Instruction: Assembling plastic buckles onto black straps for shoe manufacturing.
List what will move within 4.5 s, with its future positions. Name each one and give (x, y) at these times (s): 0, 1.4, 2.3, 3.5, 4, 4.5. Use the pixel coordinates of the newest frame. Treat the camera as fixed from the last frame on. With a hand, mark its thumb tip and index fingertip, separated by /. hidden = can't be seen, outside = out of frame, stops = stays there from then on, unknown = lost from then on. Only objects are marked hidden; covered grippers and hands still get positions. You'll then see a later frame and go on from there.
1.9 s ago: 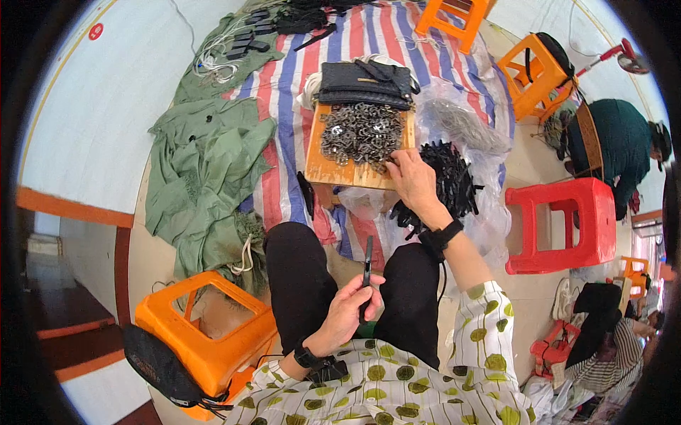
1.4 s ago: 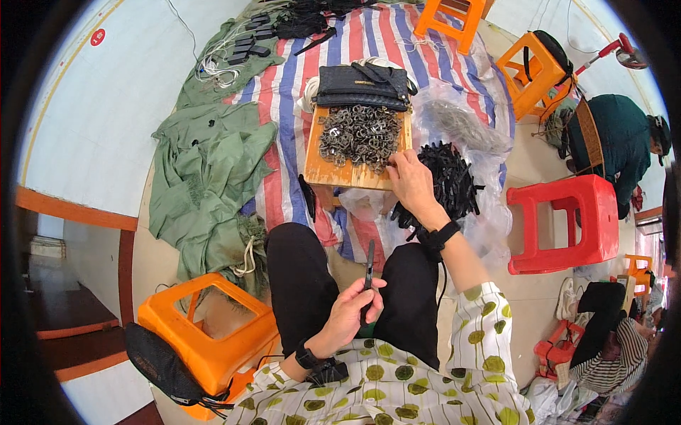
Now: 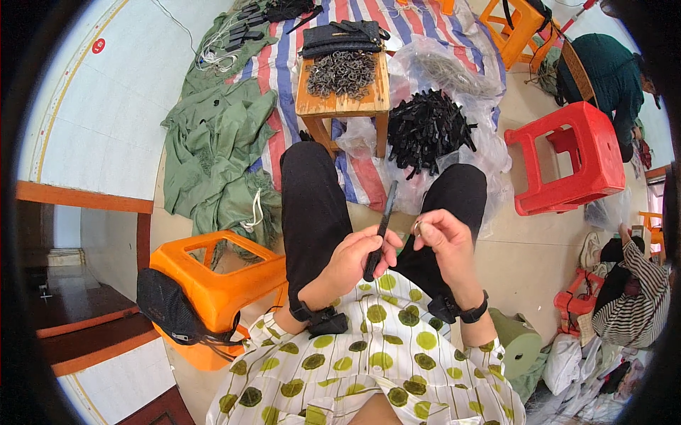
black strap: (382, 231) (362, 256) (390, 248) (392, 255) (369, 245) (361, 249)
small metal buckle: (415, 226) (413, 248) (402, 242) (396, 253) (375, 242) hidden
left hand: (377, 234)/(396, 242) (380, 251)/(387, 235) (387, 260)/(387, 238) (389, 263)/(397, 244) (375, 253)/(377, 239) (371, 250)/(372, 239)
right hand: (423, 228)/(419, 226) (420, 240)/(416, 237) (413, 238)/(408, 236) (404, 253)/(400, 256) (385, 249)/(386, 254) (383, 249)/(384, 252)

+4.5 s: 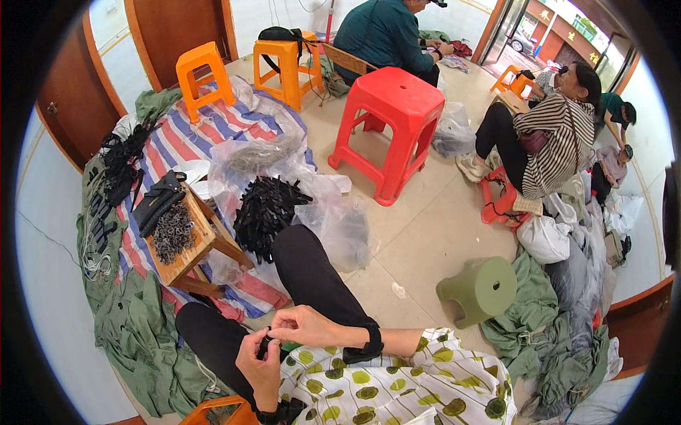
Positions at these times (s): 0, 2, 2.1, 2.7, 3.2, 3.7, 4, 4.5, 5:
black strap: (264, 345) (330, 298) (328, 297) (322, 303) (324, 314) (331, 324) (319, 296) (318, 286) (319, 294)
small metal buckle: hidden (330, 298) (328, 296) (318, 306) (321, 316) (325, 312) (316, 280) (316, 289) (317, 299)
left hand: (272, 341)/(265, 333) (336, 300)/(330, 292) (334, 300)/(329, 292) (330, 305)/(320, 295) (340, 309)/(326, 303) (316, 305)/(332, 304) (297, 294)/(298, 282) (307, 295)/(314, 288) (315, 300)/(321, 291)
right hand: (275, 335)/(281, 335) (340, 272)/(343, 284) (340, 271)/(343, 284) (335, 290)/(338, 289) (333, 291)/(344, 310) (335, 306)/(325, 298) (323, 280)/(322, 272) (316, 288)/(313, 283) (322, 280)/(320, 277)

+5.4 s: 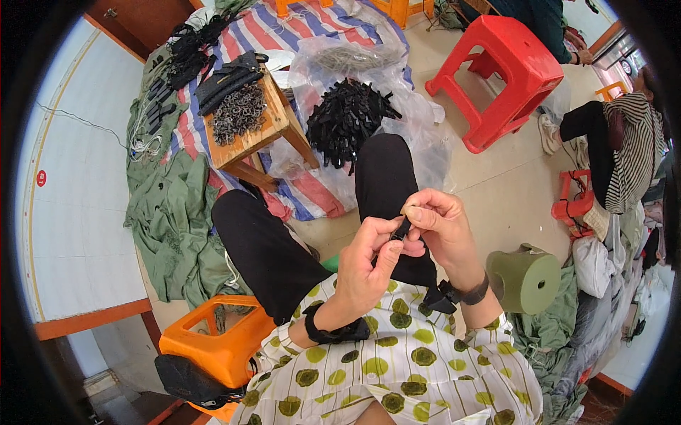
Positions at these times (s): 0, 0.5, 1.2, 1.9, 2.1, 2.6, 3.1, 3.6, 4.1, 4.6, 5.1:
black strap: (401, 231) (396, 233) (398, 250) (400, 236) (398, 228) (384, 236) (383, 233) (391, 229) stops
left hand: (397, 241)/(397, 229) (398, 237)/(398, 221) (392, 233)/(406, 224) (403, 245)/(401, 227) (401, 240)/(400, 224) (411, 246)/(380, 216) (388, 239)/(376, 231) (395, 241)/(384, 230) (396, 246)/(387, 233) (397, 247)/(389, 239) (391, 246)/(390, 243)
right hand: (413, 211)/(408, 207) (403, 228)/(404, 223) (403, 222)/(397, 220) (409, 211)/(399, 219) (406, 210)/(397, 214) (402, 211)/(400, 209) (399, 215)/(397, 213) (406, 212)/(403, 208) (407, 213)/(404, 210) (406, 214)/(403, 211) (401, 211)/(396, 211)

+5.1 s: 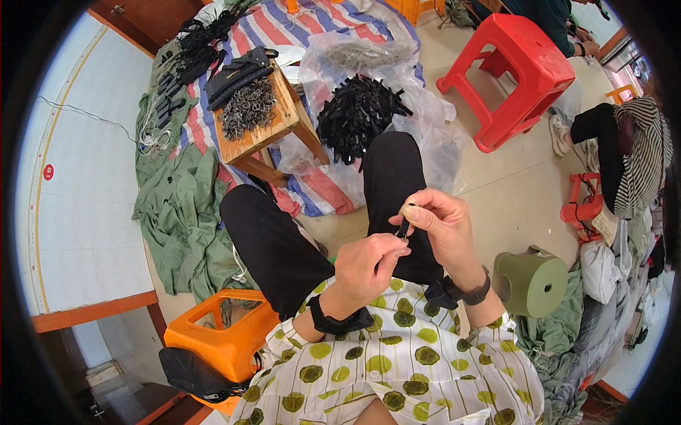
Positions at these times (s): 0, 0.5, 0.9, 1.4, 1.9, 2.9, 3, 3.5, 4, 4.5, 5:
black strap: (403, 227) (399, 228) (396, 228) (403, 252) (364, 236) (373, 235) (374, 235) (382, 218) (393, 232) stops
small metal buckle: (403, 238) (399, 239) (395, 230) (390, 232) (390, 242) (391, 242) (391, 238) (392, 218) (394, 242) (388, 241) (388, 244)
left hand: (399, 245)/(398, 243) (394, 245)/(394, 243) (396, 241)/(391, 232) (388, 231)/(405, 227) (400, 249)/(388, 237) (387, 242)/(385, 234) (387, 243)/(385, 235) (377, 228)/(378, 213) (390, 242)/(387, 239) (389, 241)/(380, 237) (384, 243)/(380, 240)
right hand: (410, 210)/(405, 210) (406, 214)/(402, 212) (405, 220)/(404, 215) (401, 231)/(398, 228) (411, 220)/(403, 228) (398, 234)/(393, 231) (397, 231)/(393, 231) (405, 209)/(403, 205) (398, 217)/(394, 218) (395, 214)/(392, 215) (391, 211)/(386, 210)

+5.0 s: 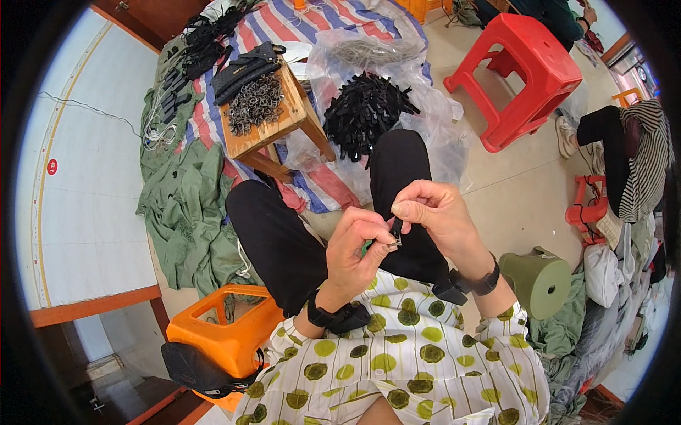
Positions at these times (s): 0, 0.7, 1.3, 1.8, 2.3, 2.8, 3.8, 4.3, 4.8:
black strap: (397, 227) (390, 230) (394, 223) (390, 220) (385, 221) (382, 224) (363, 262) (379, 219) (408, 226)
small metal buckle: (396, 241) (385, 239) (390, 236) (388, 238) (383, 240) (379, 239) (369, 239) (376, 231) (401, 233)
left hand: (391, 240)/(387, 237) (387, 241)/(383, 236) (388, 233)/(380, 229) (387, 237)/(381, 234) (382, 236)/(378, 235) (376, 235)/(374, 234) (349, 237)/(364, 235) (377, 237)/(367, 223) (396, 248)/(386, 233)
right hand: (399, 208)/(395, 207) (396, 218)/(395, 213) (392, 217)/(393, 218) (389, 212)/(396, 225) (388, 208)/(393, 225) (386, 215)/(390, 229) (380, 229)/(374, 229) (400, 226)/(385, 220) (411, 204)/(402, 199)

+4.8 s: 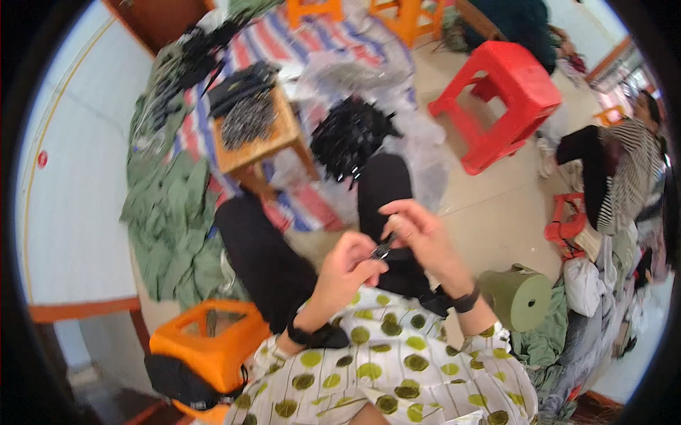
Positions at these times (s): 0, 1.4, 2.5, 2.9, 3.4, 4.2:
black strap: (386, 248) (393, 242) (375, 235) (351, 252) (356, 237) (357, 233)
small metal buckle: (380, 254) (384, 250) (370, 248) (351, 252) (355, 248) (355, 246)
left hand: (376, 268)/(366, 254) (380, 256)/(390, 259) (367, 251)/(374, 238) (339, 245)/(355, 242) (352, 254)/(362, 250) (355, 245)/(361, 246)
right hand: (389, 227)/(380, 223) (391, 218)/(385, 219) (386, 234)/(383, 237) (360, 241)/(359, 243) (366, 236)/(361, 236) (371, 242)/(365, 245)

